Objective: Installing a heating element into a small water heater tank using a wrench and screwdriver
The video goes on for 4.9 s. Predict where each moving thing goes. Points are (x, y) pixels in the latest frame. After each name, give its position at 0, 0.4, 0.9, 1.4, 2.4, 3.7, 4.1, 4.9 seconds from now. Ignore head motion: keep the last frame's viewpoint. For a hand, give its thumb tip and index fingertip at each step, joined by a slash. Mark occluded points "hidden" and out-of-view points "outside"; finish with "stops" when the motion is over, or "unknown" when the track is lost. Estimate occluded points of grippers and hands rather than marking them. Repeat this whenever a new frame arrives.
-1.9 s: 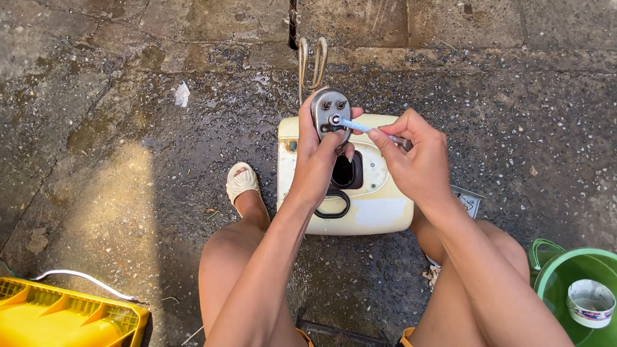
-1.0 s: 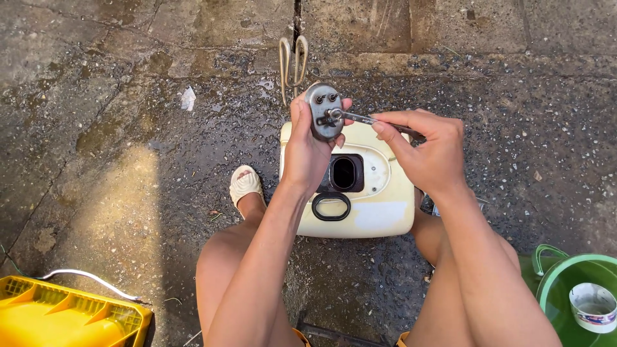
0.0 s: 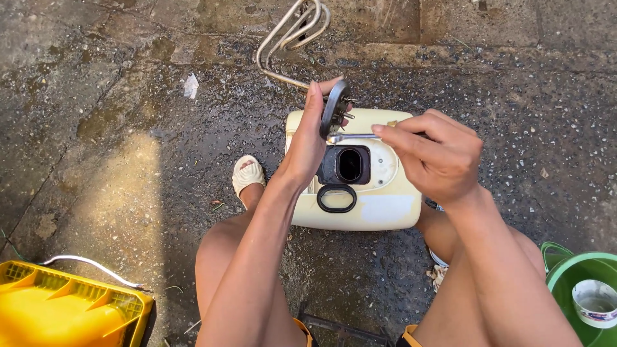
metal heating element with oval flange: (332, 102) (336, 106) (341, 111) (344, 95) (346, 77) (333, 90) (335, 98) (339, 102)
silver combination wrench: (374, 137) (374, 131) (377, 131) (422, 88) (362, 115) (360, 124) (361, 127) (370, 131)
left hand: (310, 86)/(343, 79) (318, 88)/(355, 86) (320, 88)/(359, 90) (324, 89)/(339, 77) (331, 92)/(336, 69) (325, 94)/(331, 72) (328, 99)/(334, 78) (341, 122)/(339, 84)
right hand: (389, 128)/(373, 130) (392, 121)/(374, 127) (397, 118)/(377, 128) (416, 101)/(415, 93) (352, 107)/(355, 107) (364, 128)/(360, 146) (366, 132)/(362, 150) (377, 135)/(369, 152)

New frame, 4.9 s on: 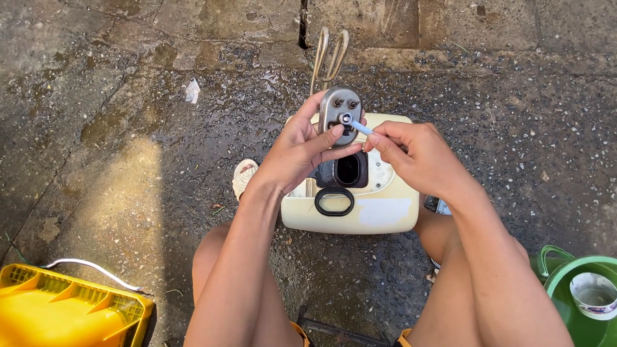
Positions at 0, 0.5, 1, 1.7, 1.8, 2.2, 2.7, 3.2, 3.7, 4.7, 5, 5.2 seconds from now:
metal heating element with oval flange: (340, 106) (344, 118) (350, 137) (349, 126) (348, 126) (348, 125) (345, 121) (340, 115) (340, 123) (336, 125) (328, 124) (324, 120)
silver combination wrench: (371, 134) (378, 137) (382, 151) (381, 140) (379, 142) (380, 140) (378, 138) (368, 139) (376, 141) (368, 145) (358, 146) (354, 144)
left hand: (343, 126)/(340, 89) (341, 142)/(346, 105) (348, 164)/(361, 132) (345, 153)/(350, 114) (344, 153)/(349, 111) (334, 125)/(350, 106) (328, 123)/(343, 104) (323, 116)/(337, 96) (309, 102)/(333, 114) (324, 96)/(337, 104) (313, 98)/(327, 104) (307, 93)/(322, 98)
right hand: (378, 138)/(370, 155) (384, 138)/(381, 151) (389, 156)/(384, 151) (386, 146)/(383, 140) (383, 145)/(381, 156) (382, 142)/(384, 151) (378, 142)/(380, 147) (365, 139)/(369, 150) (374, 142)/(372, 147) (367, 146)/(368, 158) (357, 147)/(358, 163) (353, 144)/(351, 161)

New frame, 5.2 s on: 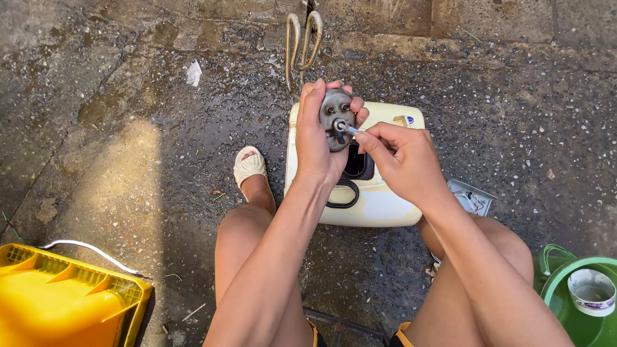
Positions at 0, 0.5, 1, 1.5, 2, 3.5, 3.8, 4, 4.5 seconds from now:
metal heating element with oval flange: (335, 110) (331, 99) (306, 89) (329, 95) (351, 91) (333, 120) (331, 119) (333, 112) (355, 127)
silver combination wrench: (364, 136) (353, 127) (415, 95) (417, 87) (417, 89) hidden hidden hidden (472, 173)
left hand: (318, 80)/(333, 86) (312, 70)/(325, 76) (283, 67)/(301, 61) (317, 75)/(324, 46) (360, 88)/(358, 54) (329, 93)/(338, 114) (327, 90)/(338, 113) (326, 79)/(342, 110) (370, 102)/(362, 134)
right hand: (363, 135)/(361, 153) (356, 125)/(349, 146) (417, 97)/(403, 108) (414, 98)/(406, 100) (397, 96)/(386, 93) unknown

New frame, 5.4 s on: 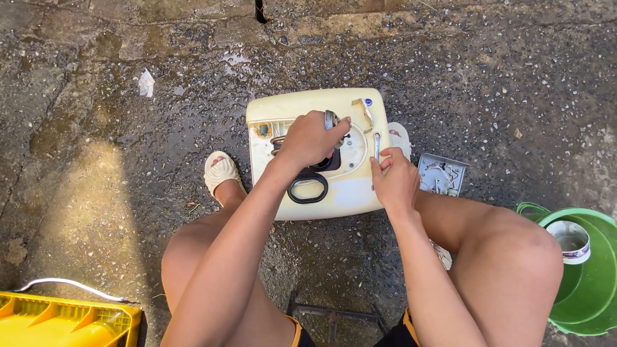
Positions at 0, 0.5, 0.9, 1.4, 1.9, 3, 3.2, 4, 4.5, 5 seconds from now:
metal heating element with oval flange: (328, 127) (318, 142) (332, 149) (331, 146) (332, 149) (312, 131) (314, 135) (316, 139) (318, 151) (325, 151)
silver combination wrench: (377, 157) (376, 170) stops
left hand: (349, 123)/(331, 151) (380, 119)/(356, 140) (390, 131)/(366, 141) (386, 128)/(366, 135) (383, 135)/(376, 132) (330, 95)/(325, 98) (322, 95)/(305, 94) (307, 144)/(300, 137) (309, 148)/(299, 149) (311, 141)/(308, 139)
right hand: (375, 162)/(382, 159) (436, 89)/(442, 77) (448, 91)/(451, 81) (421, 89)/(424, 80) (410, 90)/(410, 82) (394, 93)/(392, 85) (394, 92)/(393, 84) (371, 115)/(371, 106) (367, 127)/(367, 117) (345, 161)/(341, 154)

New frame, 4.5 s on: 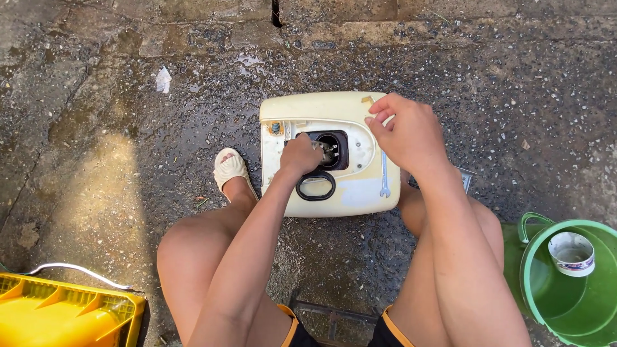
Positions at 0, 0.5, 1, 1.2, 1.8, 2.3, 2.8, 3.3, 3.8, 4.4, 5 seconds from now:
black oval rubber gasket: (315, 185) (315, 185) (315, 185) (315, 185) (315, 185) (315, 185) (315, 185) (315, 185) (331, 184) (323, 158) (323, 155)
left hand: (317, 147)/(307, 148) (319, 140)/(316, 139) (325, 151)/(319, 157) (327, 153)/(321, 164) (323, 146)/(318, 156) (321, 151)/(327, 145) (327, 147)/(327, 146) (325, 148)/(327, 149) (326, 149)/(327, 150) (320, 147)/(330, 146) (316, 147)/(325, 141)
right hand: (374, 126)/(375, 116) (351, 161)/(348, 154) (342, 156)/(336, 149) (342, 156)/(337, 150) (340, 161)/(336, 157) (336, 164)/(334, 164) (335, 164)/(334, 164) (332, 188)/(337, 180) (348, 175)/(339, 170) (340, 164)/(339, 157) (340, 161)/(337, 159)

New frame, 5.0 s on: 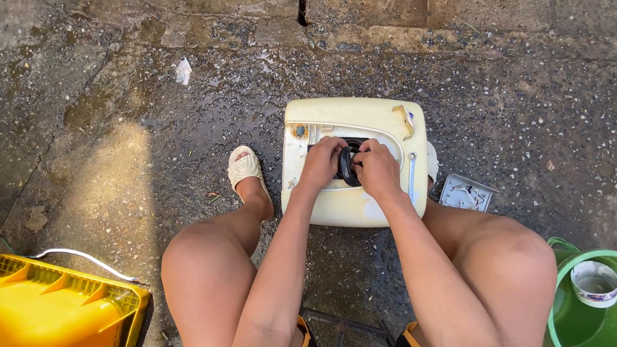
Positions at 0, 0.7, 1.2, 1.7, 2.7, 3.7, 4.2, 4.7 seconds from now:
black oval rubber gasket: (347, 165) (346, 160) (349, 156) stops
left hand: (335, 152)/(344, 147) (350, 168)/(338, 150) (348, 161)/(346, 148) (346, 158)/(346, 149) (352, 172)/(352, 162) (347, 165)/(352, 165) (353, 174)/(349, 171) (341, 166)/(346, 158)
right hand: (358, 168)/(354, 165) (356, 166)/(353, 162) (360, 158)/(357, 155) (363, 159)/(354, 158) (355, 154)/(353, 149) (356, 154)/(353, 150) (353, 155)/(352, 152) (355, 157)/(353, 155)

